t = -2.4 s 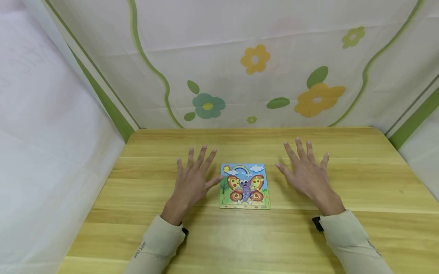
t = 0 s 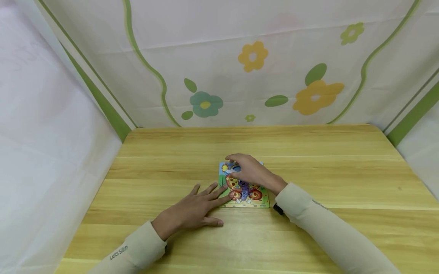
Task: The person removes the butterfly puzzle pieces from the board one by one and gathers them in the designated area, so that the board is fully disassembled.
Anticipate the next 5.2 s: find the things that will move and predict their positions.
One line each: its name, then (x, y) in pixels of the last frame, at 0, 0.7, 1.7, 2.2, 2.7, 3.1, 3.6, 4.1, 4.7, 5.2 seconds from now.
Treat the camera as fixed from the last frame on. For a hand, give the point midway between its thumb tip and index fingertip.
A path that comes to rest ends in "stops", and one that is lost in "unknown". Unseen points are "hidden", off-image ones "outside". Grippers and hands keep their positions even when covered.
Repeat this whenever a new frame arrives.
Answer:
puzzle piece with yellow sun: (228, 172) (228, 172) (228, 171) (228, 172) (229, 171) (229, 170) (230, 171) (231, 171) (231, 171) (237, 166)

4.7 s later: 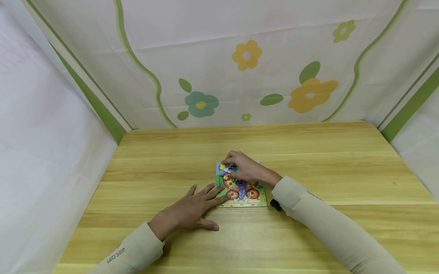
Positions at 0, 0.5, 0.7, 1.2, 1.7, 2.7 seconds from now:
puzzle piece with yellow sun: (227, 170) (233, 165) (241, 161) (261, 152) (273, 150) (277, 150)
right hand: (225, 170) (231, 165) (239, 161) (262, 152) (274, 150) (278, 149)

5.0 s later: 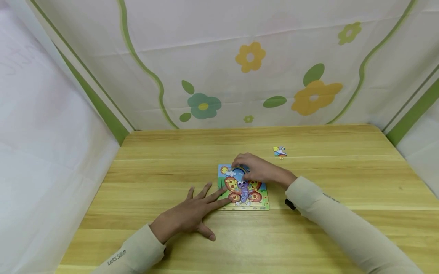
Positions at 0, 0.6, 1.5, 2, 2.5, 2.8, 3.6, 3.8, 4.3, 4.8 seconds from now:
puzzle piece with rainbow: (239, 171) (238, 172) (238, 172) (238, 172) (239, 172) (239, 172) (241, 170) (247, 167) (273, 156) (292, 151)
right hand: (237, 175) (235, 176) (235, 177) (235, 177) (236, 177) (236, 177) (239, 173) (245, 169) (273, 157) (293, 152)

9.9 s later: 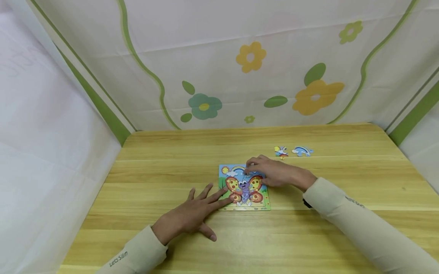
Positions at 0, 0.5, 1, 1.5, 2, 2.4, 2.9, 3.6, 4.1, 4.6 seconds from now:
puzzle piece with cloud and wing tip: (255, 174) (256, 174) (256, 174) (257, 173) (258, 172) (257, 172) (261, 170) (290, 157) (318, 151) (327, 151)
right hand: (252, 179) (254, 181) (253, 180) (255, 180) (255, 178) (254, 177) (259, 170) (287, 157) (317, 150) (328, 149)

